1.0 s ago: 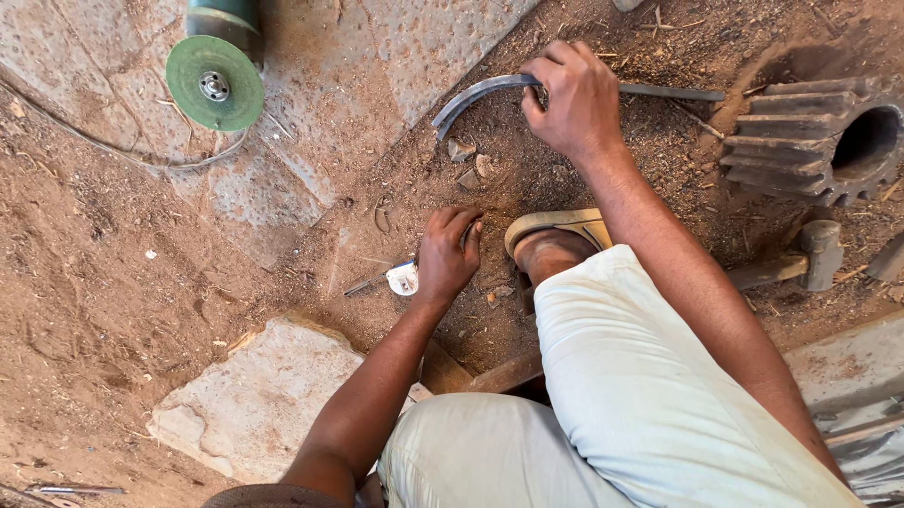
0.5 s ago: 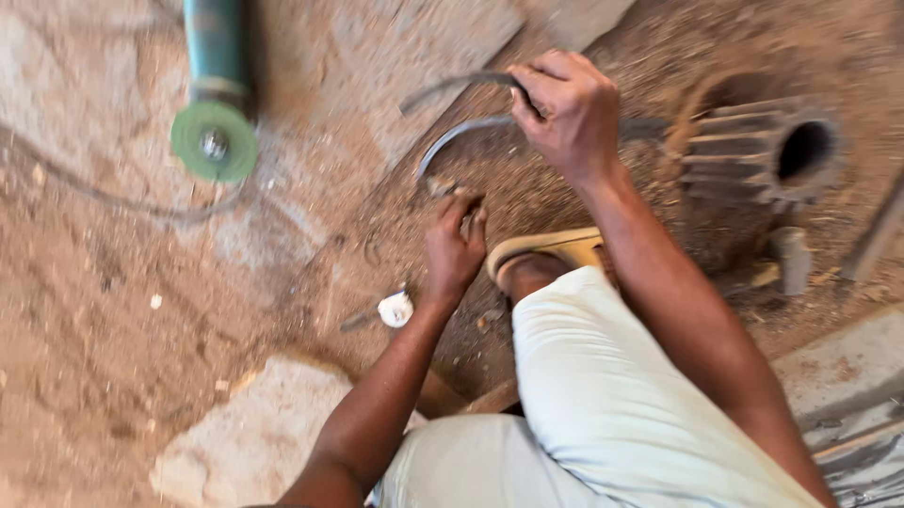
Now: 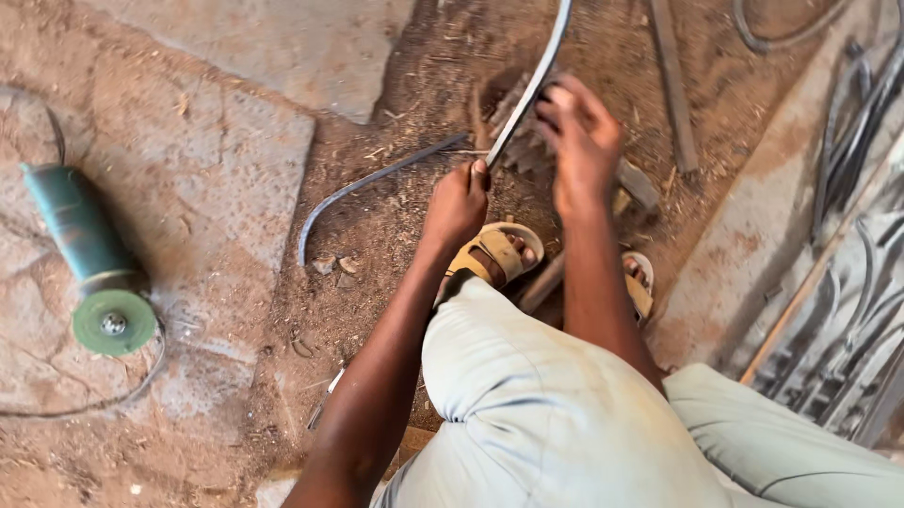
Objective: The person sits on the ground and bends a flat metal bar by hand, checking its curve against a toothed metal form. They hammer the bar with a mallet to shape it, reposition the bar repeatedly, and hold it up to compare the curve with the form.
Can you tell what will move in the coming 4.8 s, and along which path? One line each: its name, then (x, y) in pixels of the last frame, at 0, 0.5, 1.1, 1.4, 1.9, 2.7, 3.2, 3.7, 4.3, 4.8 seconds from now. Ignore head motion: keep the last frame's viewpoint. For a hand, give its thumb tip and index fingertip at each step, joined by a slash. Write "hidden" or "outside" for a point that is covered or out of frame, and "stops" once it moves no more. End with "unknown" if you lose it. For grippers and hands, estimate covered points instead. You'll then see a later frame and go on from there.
curved flat metal bar: (534, 87) (559, 82) (566, 80) (548, 108) (570, 90) (558, 95) (558, 100) (529, 129) (554, 108) (542, 112)
wooden-handled hammer: (620, 202) (605, 205) (627, 127) (588, 114) outside (893, 128) (764, 97) (582, 129) (626, 146) (656, 157)
left hand: (481, 160)/(482, 186) (500, 150)/(484, 149) (507, 148)/(489, 158) (516, 143)/(498, 160) (534, 156)/(515, 156) (523, 159)/(511, 165) (519, 159)/(506, 170) (526, 148)/(508, 166) (521, 138)/(497, 163) (512, 134)/(491, 171)
right hand: (562, 105)/(569, 83) (563, 228)/(561, 240) (599, 217)/(601, 211) (577, 189)/(596, 182) outside outside (740, 166)/(733, 172) (593, 182)/(617, 178) outside (636, 195)/(615, 210)

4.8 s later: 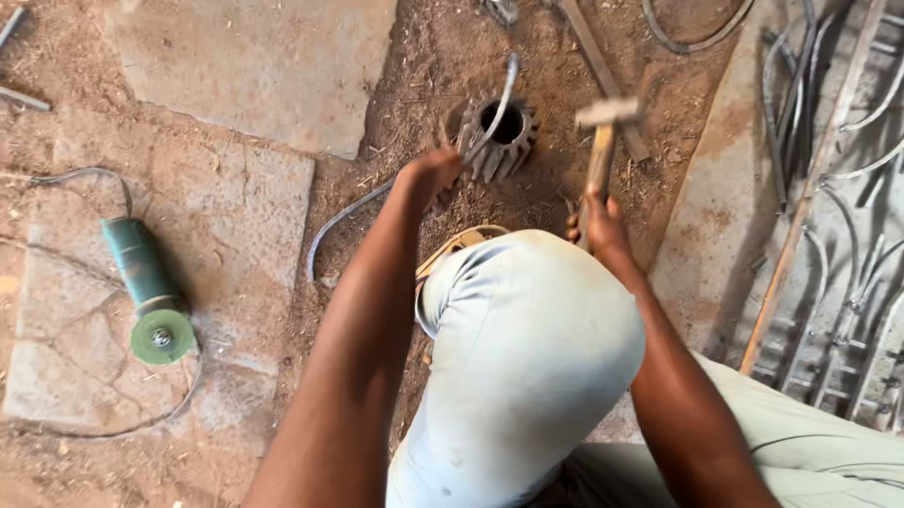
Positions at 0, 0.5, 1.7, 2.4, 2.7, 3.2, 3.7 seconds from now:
curved flat metal bar: (496, 121) (467, 97) (367, 210) (370, 212) (368, 215) (367, 215) (379, 212)
wooden-handled hammer: (603, 144) (576, 190) stops
left hand: (475, 145)/(461, 176) (446, 153)/(487, 178) (326, 278)/(317, 272) (332, 286)/(321, 283) (340, 293)/(320, 289) (341, 293)/(327, 292) (341, 294)/(332, 295)
right hand: (593, 179)/(582, 198) (486, 160)/(479, 145) (390, 201)/(384, 194) (388, 204)/(385, 197) (393, 203)/(391, 197) (444, 166)/(436, 165) (448, 161)/(449, 159)

